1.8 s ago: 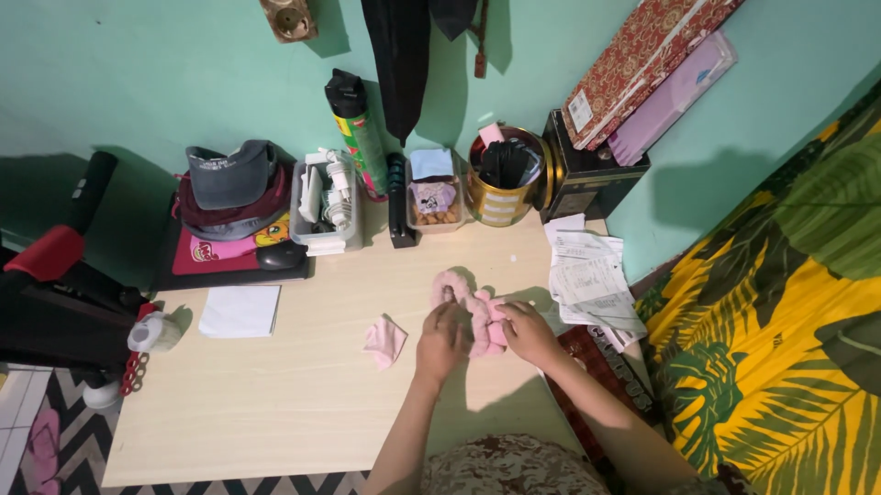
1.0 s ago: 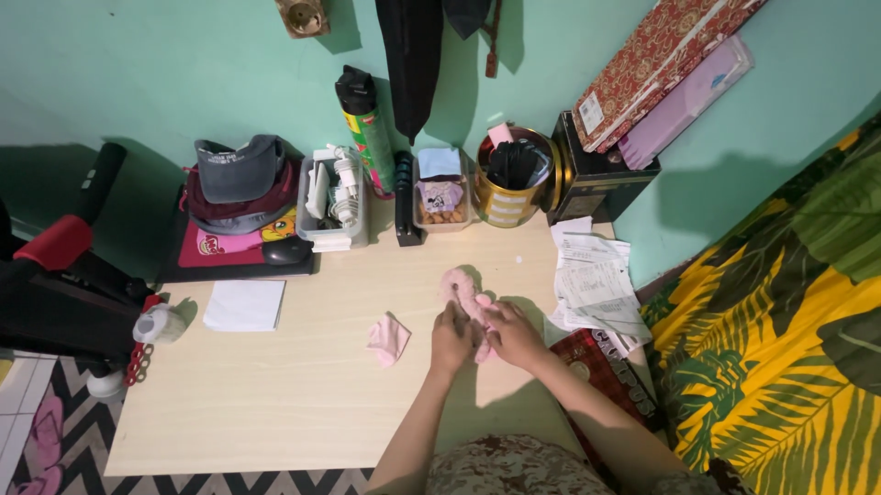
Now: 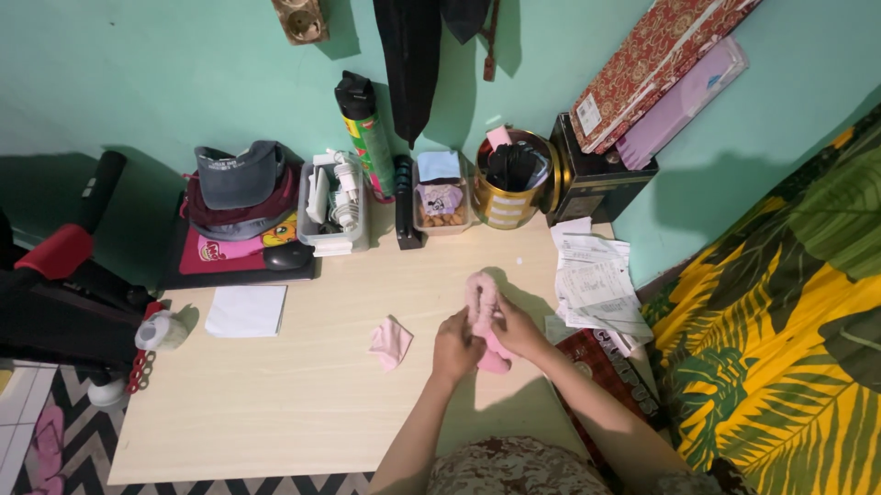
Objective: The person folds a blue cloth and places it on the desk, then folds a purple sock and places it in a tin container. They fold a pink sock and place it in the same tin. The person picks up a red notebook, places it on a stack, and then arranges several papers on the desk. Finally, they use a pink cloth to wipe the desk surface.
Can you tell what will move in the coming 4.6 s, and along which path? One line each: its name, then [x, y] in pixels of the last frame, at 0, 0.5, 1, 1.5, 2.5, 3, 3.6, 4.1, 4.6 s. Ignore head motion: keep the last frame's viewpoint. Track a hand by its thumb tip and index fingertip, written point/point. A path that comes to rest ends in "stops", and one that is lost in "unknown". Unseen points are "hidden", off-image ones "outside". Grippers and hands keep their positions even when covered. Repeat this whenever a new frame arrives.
fluffy pink sock with bunny ears: [485, 322] [489, 335] [483, 349] [484, 347] [500, 324] [509, 303] [508, 263] [510, 260] [508, 267]
left hand: [485, 340]/[474, 309] [483, 346]/[489, 322] [486, 340]/[488, 315] [482, 352]/[477, 315] [499, 337]/[493, 289] [494, 315]/[495, 272] [488, 281]/[497, 252] [487, 274]/[495, 258] [495, 282]/[494, 258]
right hand: [485, 328]/[489, 288] [491, 324]/[493, 281] [494, 334]/[480, 299] [493, 332]/[481, 298] [508, 326]/[499, 298] [524, 308]/[513, 275] [525, 288]/[527, 238] [518, 288]/[522, 232] [524, 278]/[516, 257]

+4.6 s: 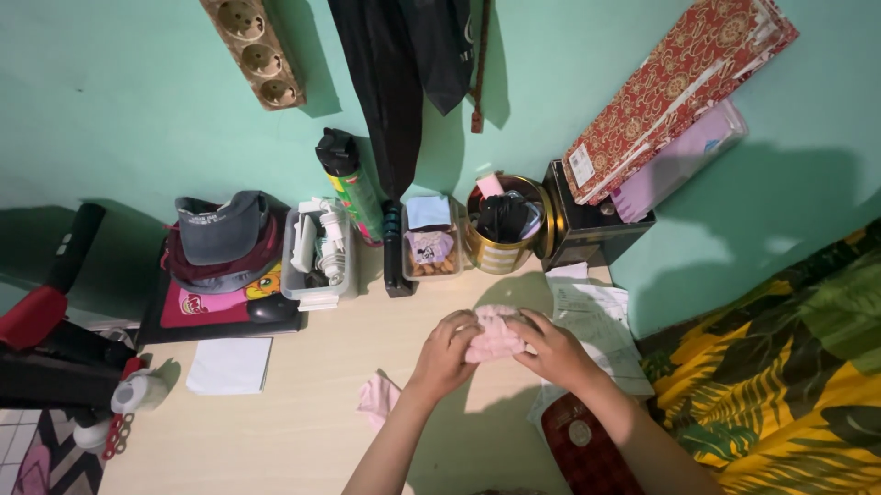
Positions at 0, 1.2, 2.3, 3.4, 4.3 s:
fluffy pink sock with bunny ears: [496, 334] [487, 338] [489, 326] [495, 340] [502, 314]
left hand: [482, 350]/[480, 328] [473, 339]/[464, 326] [478, 364]/[461, 308] [478, 352]/[479, 321] [482, 327]/[480, 292]
right hand: [513, 343]/[504, 324] [507, 357]/[490, 335] [505, 363]/[518, 289] [510, 345]/[510, 308] [516, 328]/[519, 281]

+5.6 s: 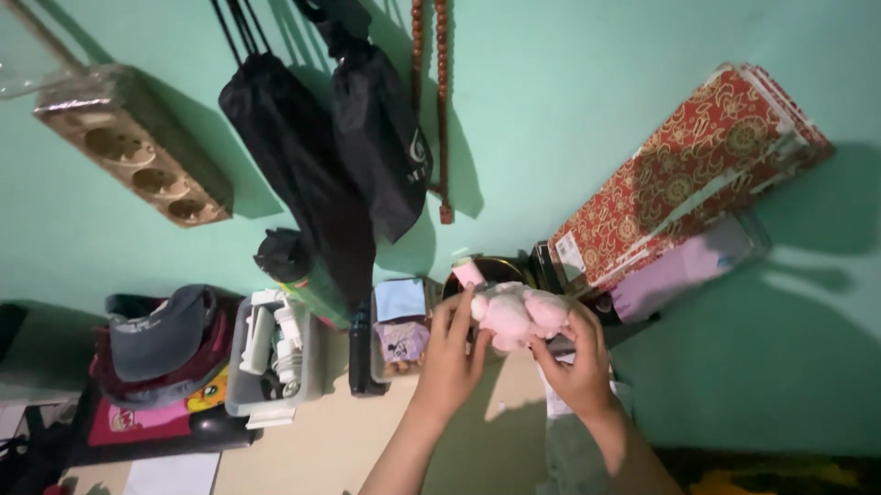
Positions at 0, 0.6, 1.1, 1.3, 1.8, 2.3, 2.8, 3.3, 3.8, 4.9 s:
fluffy pink sock with bunny ears: [518, 313] [534, 275] [528, 275] [527, 272] [525, 267] stops
left hand: [489, 330]/[472, 286] [500, 266]/[506, 227] [495, 258]/[516, 225] [502, 259]/[516, 217] [513, 273]/[516, 269] [515, 285]/[514, 269] [515, 295]/[515, 270] [491, 349]/[498, 328] [483, 405]/[487, 382] outside/[488, 481]
right hand: [531, 341]/[561, 307] [539, 297]/[576, 281] [526, 297]/[559, 282] [523, 295]/[556, 275] [519, 296]/[548, 277] [537, 292]/[544, 274] [541, 298]/[548, 277] [537, 332]/[539, 308] [529, 388]/[525, 363] [541, 489]/[536, 459]

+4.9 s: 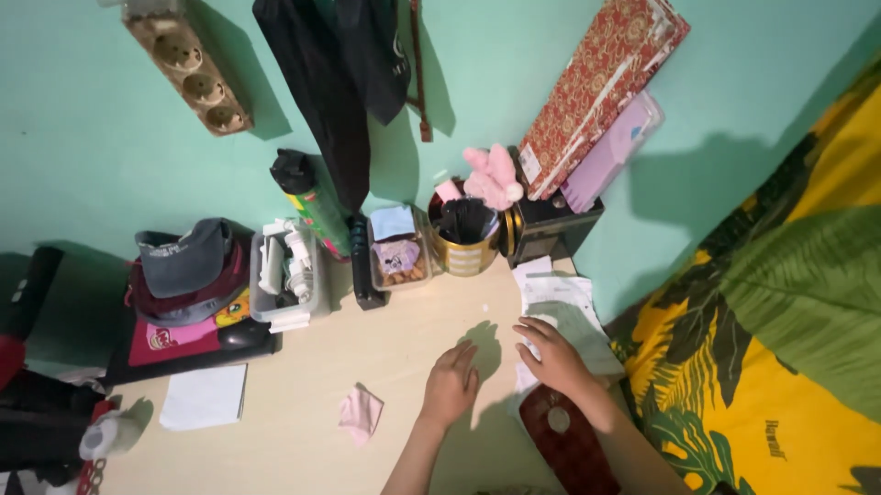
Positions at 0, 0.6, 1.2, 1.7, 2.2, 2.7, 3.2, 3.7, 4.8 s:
red plaid notebook: [566, 437] [566, 437] [566, 437] [566, 437] [575, 447] [575, 444] [576, 444] [580, 447] [508, 433]
left hand: [472, 369]/[475, 346] [490, 405]/[491, 386] [503, 428]/[502, 411] [507, 439]/[506, 421] [503, 447]/[502, 429] [496, 452]/[494, 436] [487, 445]/[487, 428] [488, 439]/[487, 423] [462, 417]/[466, 412]
right hand: [518, 346]/[513, 327] [531, 388]/[521, 370] [540, 411]/[527, 396] [543, 423]/[529, 403] [539, 427]/[519, 398] [539, 425]/[520, 402] [539, 421]/[523, 399] [540, 422]/[531, 405] [502, 395]/[498, 376]

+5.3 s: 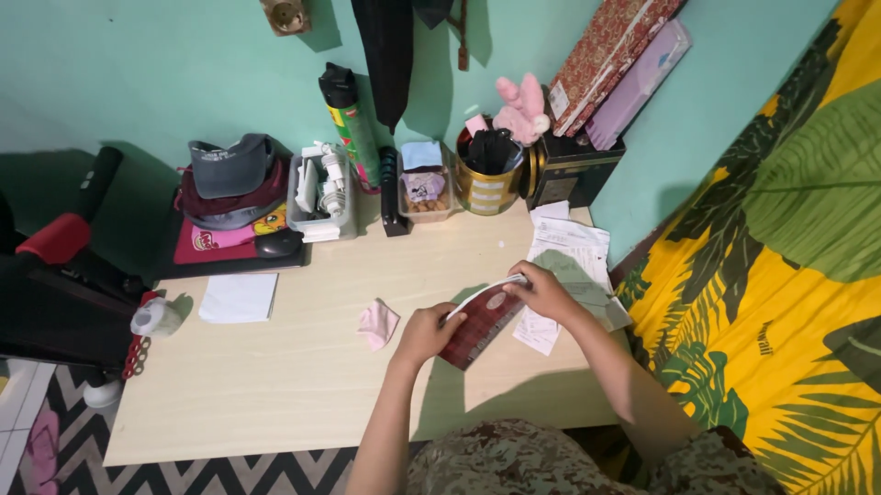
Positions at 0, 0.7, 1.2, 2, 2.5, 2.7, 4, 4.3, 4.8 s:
red plaid notebook: [482, 322] [473, 299] [462, 297] [439, 299] [457, 259] [474, 255] [567, 188] [582, 160] [597, 114]
left hand: [464, 315]/[463, 312] [457, 305]/[458, 298] [453, 306]/[451, 296] [430, 309]/[424, 289] [430, 286]/[416, 258] [448, 283]/[442, 258] [535, 213]/[540, 192] [540, 193]/[543, 176] [538, 151]/[543, 134]
right hand: [505, 287]/[506, 277] [485, 311]/[486, 297] [467, 301]/[468, 298] [457, 304]/[463, 303] [479, 272]/[487, 279] [490, 262]/[501, 276] [569, 225]/[564, 229] [582, 202]/[582, 195] [593, 161]/[596, 154]

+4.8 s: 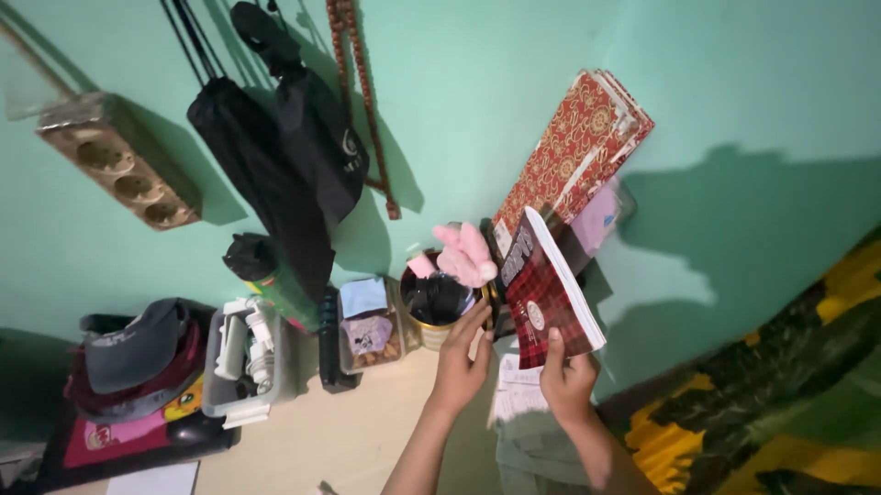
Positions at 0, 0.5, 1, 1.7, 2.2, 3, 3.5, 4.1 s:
red plaid notebook: [548, 289] [535, 253] [522, 230] [516, 215] [522, 216] [526, 215] [531, 221] [531, 221]
left hand: [487, 333]/[491, 309] [484, 297]/[488, 274] [484, 270]/[492, 252] [501, 257]/[507, 237] [529, 280]/[524, 237] [528, 288]/[519, 253] [504, 295]/[506, 271] [478, 349]/[483, 326]
right hand: [553, 339]/[555, 325] [539, 295]/[540, 284] [525, 267]/[524, 264] [518, 251]/[531, 237] [539, 249]/[570, 228] [550, 235]/[571, 213] [556, 243]/[591, 215] [545, 307]/[560, 280]

